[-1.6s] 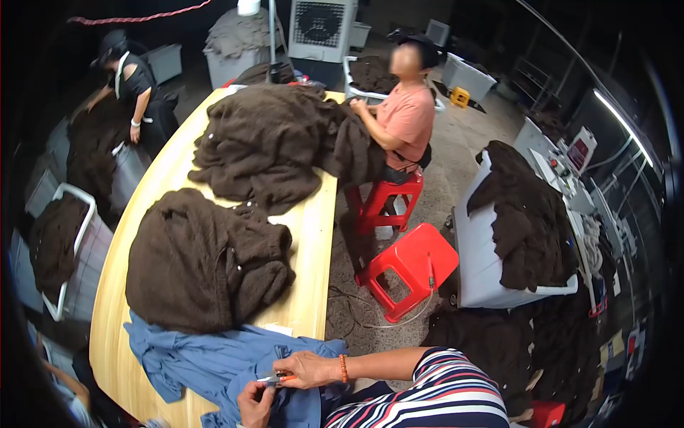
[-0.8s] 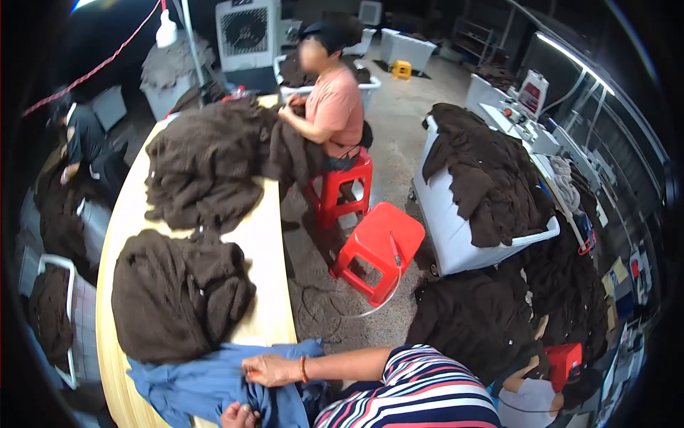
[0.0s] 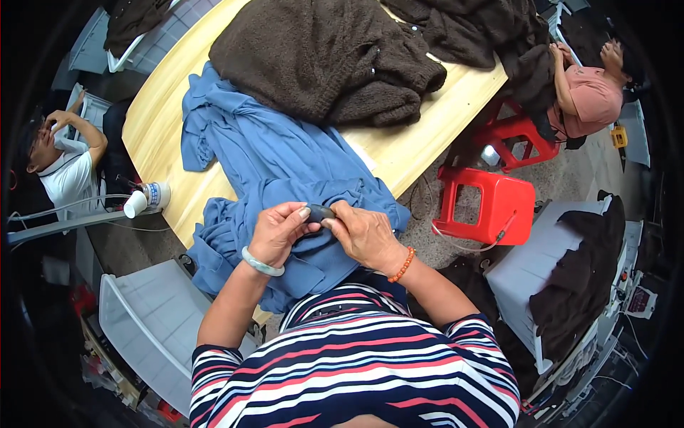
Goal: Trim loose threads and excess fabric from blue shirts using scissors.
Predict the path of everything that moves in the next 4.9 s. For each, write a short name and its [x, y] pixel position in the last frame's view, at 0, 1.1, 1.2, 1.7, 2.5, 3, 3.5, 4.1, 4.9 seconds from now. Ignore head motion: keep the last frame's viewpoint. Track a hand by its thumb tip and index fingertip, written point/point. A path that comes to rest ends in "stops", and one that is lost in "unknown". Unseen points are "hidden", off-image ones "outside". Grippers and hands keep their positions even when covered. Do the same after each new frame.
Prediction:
orange-handled thread snips: [323, 214] [369, 198] [340, 209] [263, 283] [299, 157] [352, 204] [293, 264] [361, 239] [363, 192]
blue shirt: [310, 238] [306, 228] [295, 232] [277, 236] [268, 224] hidden hidden hidden hidden
blue shirt: [273, 144] [273, 144] [273, 144] [273, 144] [259, 144] [299, 238] [293, 222] [299, 210] [317, 218]
left hand: [303, 209]/[312, 206] [277, 255]/[260, 217] [255, 253]/[256, 221] [209, 268]/[210, 255] [215, 119]/[210, 118] [288, 329]/[286, 330] [274, 260]/[261, 248] [321, 257]/[323, 230] [310, 211]/[314, 205]
right hand: [328, 223]/[336, 213] [357, 209]/[376, 214] [329, 220]/[342, 221] [269, 285]/[257, 286] [302, 159]/[297, 147] [352, 209]/[346, 195] [284, 283]/[282, 245] [341, 249]/[332, 225] [362, 204]/[373, 176]

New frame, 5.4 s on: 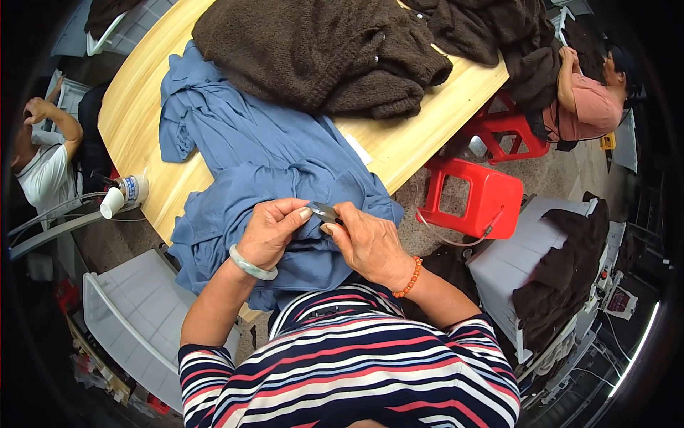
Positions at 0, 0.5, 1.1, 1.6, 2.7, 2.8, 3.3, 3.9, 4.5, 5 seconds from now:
orange-handled thread snips: [326, 213] [329, 211] [341, 213] [342, 205] [319, 198] [320, 199] [324, 197] [351, 170] [306, 187] [306, 184]
blue shirt: [307, 223] [307, 220] [312, 221] [312, 221] [305, 211] [305, 212] [305, 211] [308, 202] [289, 203] [289, 203]
left hand: [305, 213]/[316, 208] [307, 206]/[317, 204] [314, 205]/[321, 203] [315, 209]/[321, 206] [301, 200]/[305, 198] [300, 201]/[305, 199] [302, 199]/[305, 198] [286, 190]/[287, 188] stops
right hand: [328, 227]/[338, 214] [329, 226]/[339, 213] [337, 227]/[349, 210] [337, 213]/[338, 200] [323, 212]/[331, 198] [324, 211]/[330, 198] [326, 208]/[333, 195] [332, 178]/[339, 179] [308, 201]/[317, 183] [310, 198]/[317, 183]

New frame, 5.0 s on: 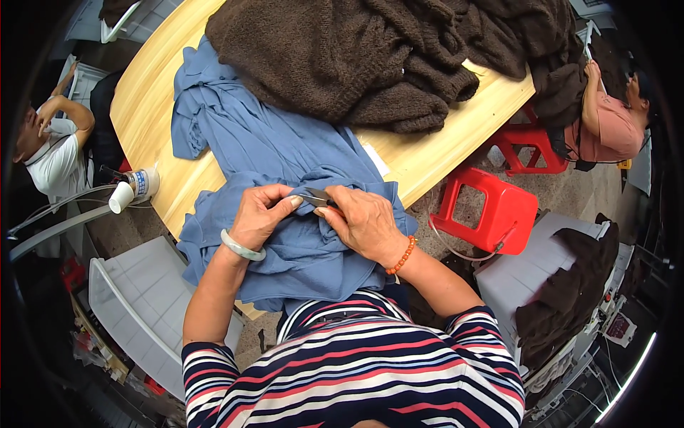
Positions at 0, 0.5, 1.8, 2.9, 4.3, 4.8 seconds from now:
orange-handled thread snips: [320, 198] [316, 200] [321, 200] [252, 328] [261, 168] [320, 207]
blue shirt: [301, 223] [302, 223] [302, 224] [269, 234] [263, 238] [263, 238]
blue shirt: [273, 139] [273, 139] [273, 139] [273, 139] [218, 139] [236, 199]
left hand: [298, 200]/[303, 199] [299, 200]/[303, 199] [300, 198]/[305, 198] [199, 259]/[200, 255] [168, 160]/[175, 163] [172, 268]/[167, 239]
right hand: [323, 213]/[332, 198] [321, 214]/[332, 205] [324, 211]/[331, 202] [254, 327]/[248, 327] [264, 174]/[257, 156] [321, 203]/[300, 196]

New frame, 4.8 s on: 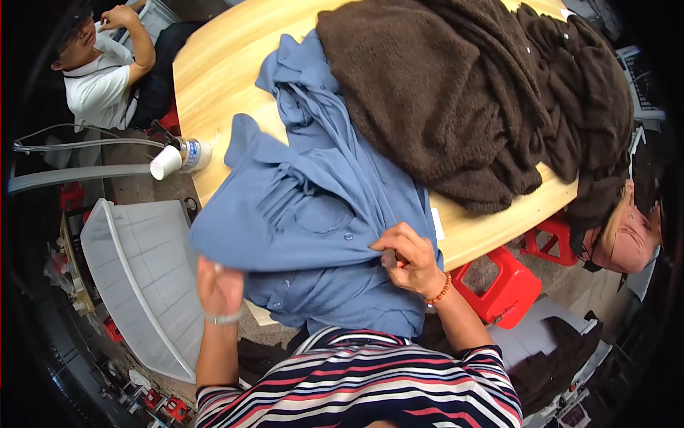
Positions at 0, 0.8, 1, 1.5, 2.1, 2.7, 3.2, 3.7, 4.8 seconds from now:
orange-handled thread snips: [390, 259] [385, 286] [390, 307] [392, 326] [408, 317] [411, 313] [414, 303] [391, 308] [400, 296]
blue shirt: [305, 219] [323, 245] [326, 256] [343, 255] [360, 247] [364, 270] stops
left hand: [214, 267]/[214, 232] [298, 309]/[289, 296] [325, 342]/[318, 334] [363, 336]/[377, 328] [380, 309]/[408, 278] [384, 317]/[384, 308] [375, 304]/[377, 298] [370, 298]/[375, 293] [376, 299]/[379, 293]
right hand: [389, 255]/[377, 244] [393, 284]/[376, 278] [379, 304]/[376, 292] [375, 326]/[373, 308] [390, 317]/[384, 313] [395, 314]/[404, 324] [394, 304]/[392, 294] [386, 321]/[399, 310] [385, 306]/[392, 297]

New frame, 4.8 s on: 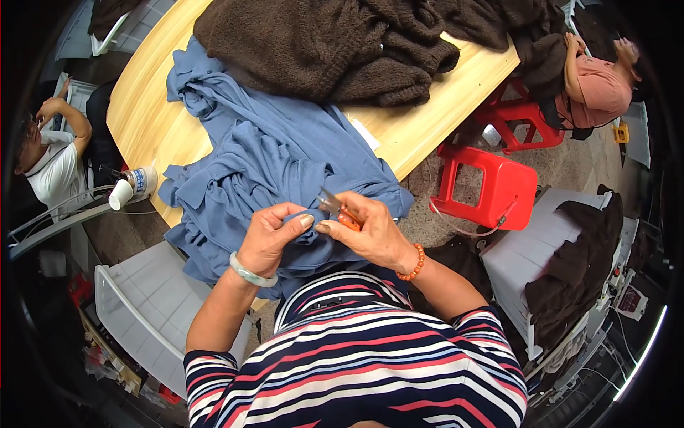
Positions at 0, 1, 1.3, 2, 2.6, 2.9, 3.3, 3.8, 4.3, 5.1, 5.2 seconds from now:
orange-handled thread snips: [338, 211] [315, 212] [317, 208] [326, 200] [346, 176] [308, 195] [316, 182] [352, 172] [283, 231] [239, 255] [245, 272]
blue shirt: [305, 205] [296, 203] [297, 204] [300, 201] [302, 197] [293, 201] [294, 202] [298, 196] [234, 211] [252, 200] [250, 205]
left hand: [307, 220]/[312, 215] [286, 204]/[293, 204] [289, 204]/[298, 204] [303, 206]/[307, 206] [287, 190]/[289, 193] [283, 187]/[289, 189] [283, 188]/[289, 190] [295, 201]/[296, 201] [272, 235]/[252, 202] [196, 204]/[189, 206] [199, 198]/[186, 199]
right hand: [324, 226]/[331, 216] [316, 226]/[328, 208] [318, 220]/[333, 211] [318, 211]/[324, 200] [335, 187]/[348, 172] [309, 209]/[318, 187] [313, 196]/[326, 187] [326, 192]/[343, 169] [280, 253]/[286, 250] [249, 247]/[247, 241] [252, 263]/[250, 257]

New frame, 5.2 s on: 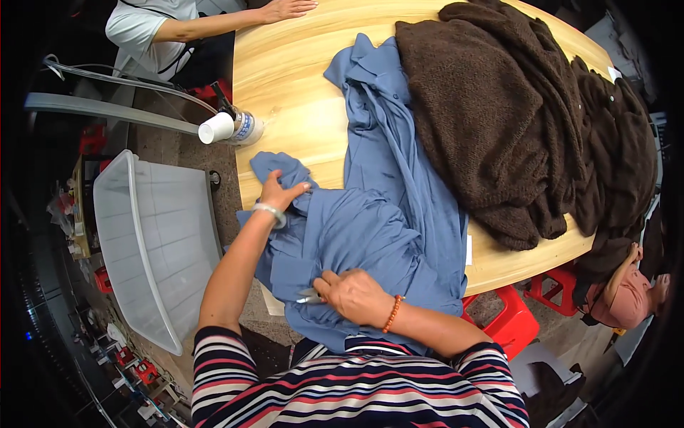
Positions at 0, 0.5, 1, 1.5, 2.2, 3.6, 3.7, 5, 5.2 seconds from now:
orange-handled thread snips: [313, 296] [405, 351] [410, 271] [381, 196] [405, 255] [404, 241] [410, 239] [393, 233] [403, 237]
blue shirt: [347, 235] [396, 234] [392, 258] [389, 248] [399, 237] [393, 240] stops
left hand: [293, 182]/[278, 171] [396, 310]/[409, 308] [380, 346]/[389, 341] [391, 338]/[405, 328] [379, 236]/[380, 229] [382, 239]/[392, 239] [382, 238]/[391, 239] [377, 235]/[383, 229] [377, 233]/[382, 227]
right hand: [326, 294]/[328, 288] [391, 345]/[385, 339] [405, 275]/[414, 257] [372, 206]/[372, 193] [404, 250]/[409, 247] [396, 252]/[409, 242] [399, 250]/[413, 240] [392, 246]/[405, 240] [397, 249]/[411, 242]

